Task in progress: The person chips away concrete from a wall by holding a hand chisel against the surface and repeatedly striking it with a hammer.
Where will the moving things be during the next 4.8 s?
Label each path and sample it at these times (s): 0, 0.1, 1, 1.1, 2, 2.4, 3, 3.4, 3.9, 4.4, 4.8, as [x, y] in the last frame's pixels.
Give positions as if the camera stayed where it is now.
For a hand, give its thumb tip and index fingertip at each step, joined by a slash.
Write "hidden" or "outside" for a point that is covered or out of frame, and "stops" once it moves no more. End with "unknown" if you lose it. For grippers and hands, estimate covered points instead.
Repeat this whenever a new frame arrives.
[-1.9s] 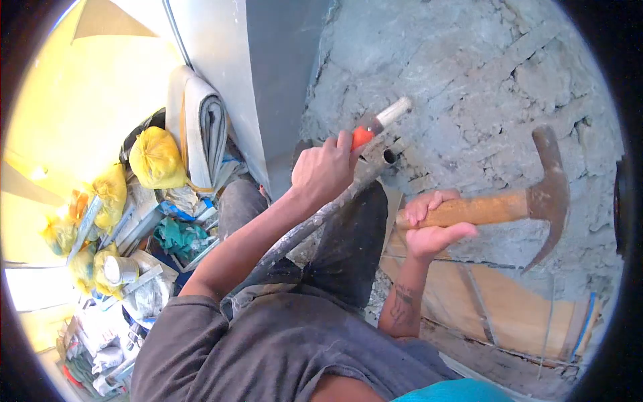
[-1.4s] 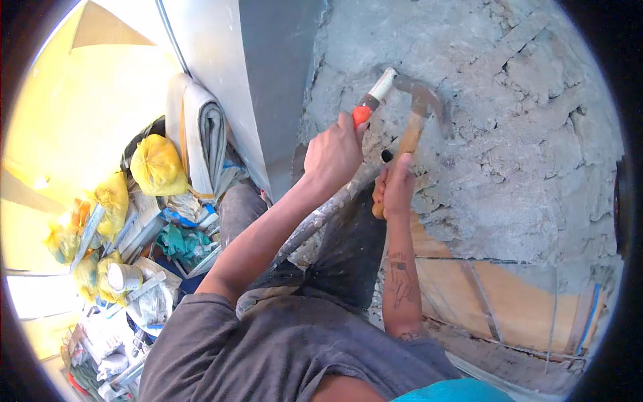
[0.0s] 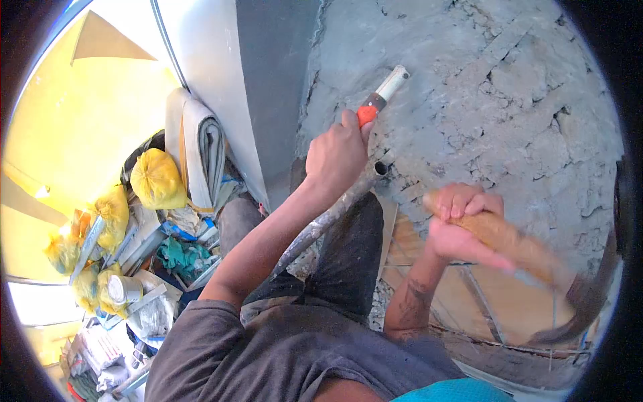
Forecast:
claw hammer with wooden handle: [522, 251] [480, 216] [534, 224] [490, 244] [480, 160] [521, 241] [467, 199] [520, 260] [532, 249] [478, 170] [416, 148]
chisel with orange handle and white tip: [369, 113] [368, 113] [369, 111] [369, 111] [367, 108] [366, 112] [359, 112] [364, 111] [364, 110] [358, 106] [369, 115]
left hand: [369, 125]/[348, 129] [367, 125]/[347, 130] [370, 123]/[349, 129] [372, 123]/[351, 130] [366, 122]/[348, 131] [367, 131]/[345, 131] [361, 124]/[339, 122] [366, 122]/[343, 125] [366, 120]/[343, 125] [359, 117]/[337, 120] [372, 130]/[351, 129]
right hand: [507, 257]/[465, 195] [456, 220]/[416, 180] [479, 178]/[467, 196] [443, 176]/[438, 191] [433, 178]/[427, 199] [490, 227]/[452, 214] [451, 221]/[404, 187] [504, 262]/[468, 202] [503, 197]/[480, 198] [431, 176]/[423, 201] [384, 162]/[385, 178]

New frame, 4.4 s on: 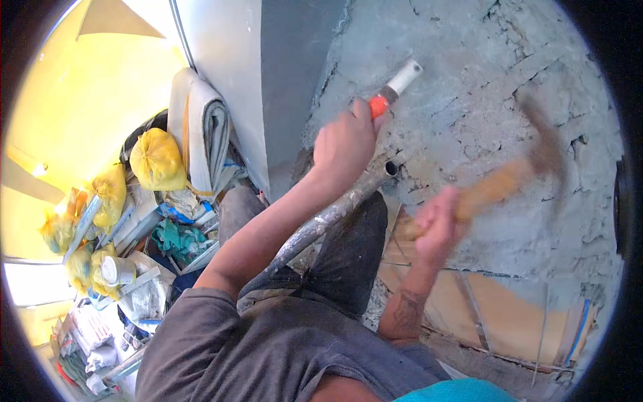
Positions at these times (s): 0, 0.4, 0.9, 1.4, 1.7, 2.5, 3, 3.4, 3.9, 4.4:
claw hammer with wooden handle: [494, 187] [432, 154] [434, 155] [426, 158] [515, 284] [442, 157] [436, 159] [499, 257] [516, 293] [510, 287]
chisel with orange handle and white tip: [379, 105] [389, 115] [389, 115] [386, 117] [386, 118] [384, 116] [377, 111] stops
left hand: [379, 117]/[355, 117] [390, 131]/[369, 127] [392, 128]/[368, 128] [382, 142]/[364, 140] [384, 140]/[365, 138] [379, 140]/[362, 139] [372, 127]/[354, 124] [376, 127]/[352, 126] stops
right hand: [448, 187]/[437, 211] [399, 165]/[398, 181] [396, 163]/[393, 180] [392, 173]/[388, 190] [519, 238]/[506, 245] [407, 176]/[403, 192] [407, 176]/[404, 194] [475, 213]/[457, 217] [520, 245]/[496, 249] [489, 202]/[469, 203]

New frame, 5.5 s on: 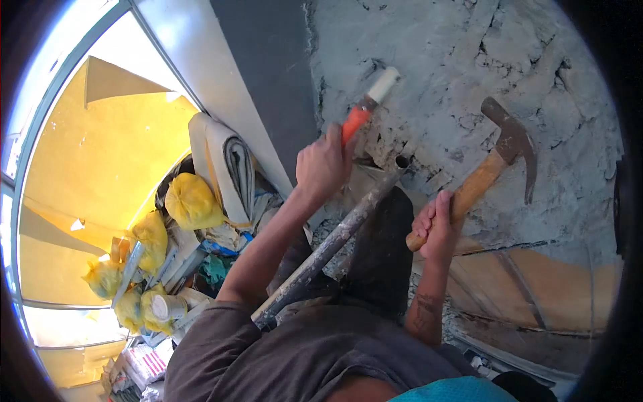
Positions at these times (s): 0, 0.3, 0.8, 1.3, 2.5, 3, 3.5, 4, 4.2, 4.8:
claw hammer with wooden handle: [477, 183] [457, 176] [453, 180] [453, 167] [424, 145] [423, 138] [416, 137] [453, 148] [443, 149] [401, 135]
chisel with orange handle and white tip: [356, 120] [350, 156] [366, 124] [359, 110] [359, 106] [355, 106] [353, 103] [345, 148] [344, 133] [350, 119]
left hand: [354, 146]/[338, 144] [344, 174]/[331, 172] [361, 149]/[345, 152] [359, 128]/[343, 131] [359, 122]/[341, 129] [351, 118]/[335, 126] [349, 118]/[333, 127] [344, 160]/[326, 159] [341, 147]/[326, 149] [349, 130]/[340, 143]
right hand: [444, 191]/[436, 215] [453, 202]/[421, 204] [456, 202]/[419, 205] [456, 185]/[413, 179] [389, 159]/[396, 175] [389, 158]/[396, 178] [379, 157]/[382, 171] [417, 159]/[414, 184] [433, 172]/[408, 190] [407, 146]/[394, 181]

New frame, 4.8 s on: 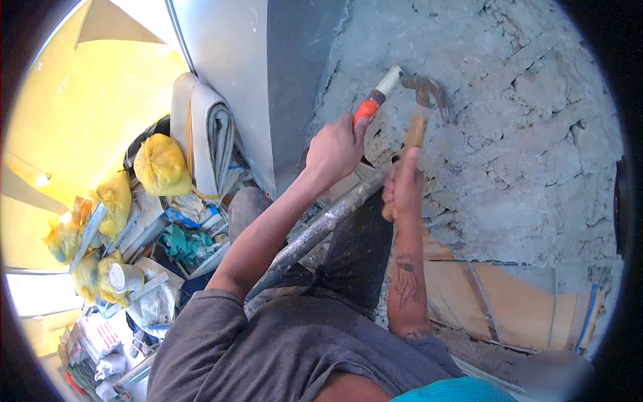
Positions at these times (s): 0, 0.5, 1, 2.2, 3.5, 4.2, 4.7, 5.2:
claw hammer with wooden handle: [414, 139] [443, 156] [519, 225] [481, 186] [473, 141] [536, 225] [458, 158] [500, 194]
chisel with orange handle and white tip: [367, 110] [368, 110] [376, 110] [377, 106] [374, 106] [372, 106] [334, 152] [379, 127]
left hand: [365, 121]/[349, 131] [365, 120]/[348, 130] [377, 123]/[357, 130] [377, 118]/[359, 129] [375, 118]/[357, 131] [371, 116]/[356, 130] [334, 157]/[317, 161] [375, 141]/[358, 142]
right hand: [419, 150]/[396, 180] [422, 152]/[410, 168] [475, 159]/[456, 175] [426, 152]/[420, 170] [435, 159]/[437, 180] [496, 164]/[477, 188] [422, 172]/[421, 190] [455, 188]/[446, 202]

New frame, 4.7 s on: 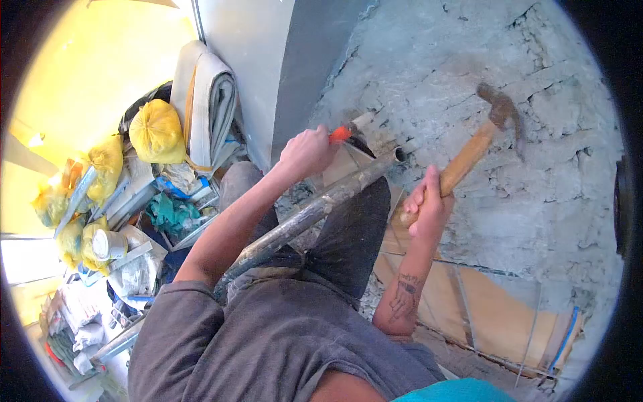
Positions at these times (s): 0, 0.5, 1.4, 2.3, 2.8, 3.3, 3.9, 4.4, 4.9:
claw hammer with wooden handle: [466, 159] [504, 201] [425, 159] [502, 232] [502, 248] [489, 196] [500, 200] [499, 219] [488, 220]
chisel with orange handle and white tip: [341, 135] [392, 116] [370, 116] [409, 91] [404, 92] [384, 92] [377, 105] [425, 86] [424, 84]
left hand: [340, 140]/[321, 142] [386, 129]/[368, 128] [370, 122]/[353, 122] [405, 104]/[383, 96] [401, 104]/[378, 96] [386, 104]/[361, 106] [372, 119]/[354, 110] [419, 102]/[401, 90] [418, 98]/[398, 86]
right hand: [430, 167]/[425, 185] [462, 188]/[450, 200] [400, 176]/[400, 197] [465, 191]/[449, 205] [481, 192]/[457, 200] [450, 175]/[439, 195] [490, 231]/[447, 200] [479, 233]/[447, 180] [471, 223]/[442, 173]

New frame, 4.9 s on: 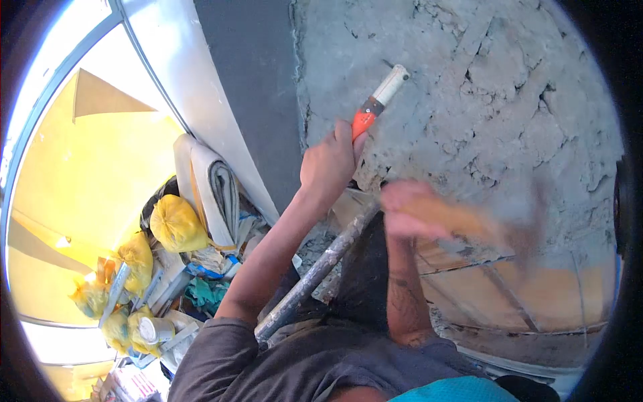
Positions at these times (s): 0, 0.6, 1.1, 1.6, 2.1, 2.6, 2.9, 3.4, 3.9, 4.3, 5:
claw hammer with wooden handle: [468, 222] [417, 146] [411, 149] [384, 139] [496, 199] [385, 132] [424, 156] [384, 273] [371, 292] [372, 292] [394, 275]
chisel with orange handle and white tip: [364, 121] [361, 119] [363, 118] [342, 116] [344, 124] [341, 112] [335, 111] [297, 228] [293, 225] [287, 231] [261, 229]
left hand: [363, 138]/[342, 134] [362, 135]/[341, 134] [365, 134]/[341, 137] [347, 130]/[328, 135] [347, 139]/[329, 134] [344, 124]/[325, 128] [334, 124]/[320, 130] [290, 239]/[300, 224] [283, 241]/[291, 226] [289, 242]/[284, 232] [272, 239]/[266, 241]
right hand: [450, 234]/[408, 198] [420, 172]/[385, 185] [405, 172]/[387, 194] [363, 173]/[364, 188] [450, 196]/[436, 216] [368, 154]/[371, 176] [385, 179]/[383, 200] [389, 291]/[396, 292] [384, 292]/[394, 296] [386, 293]/[397, 296] [355, 289]/[362, 285]

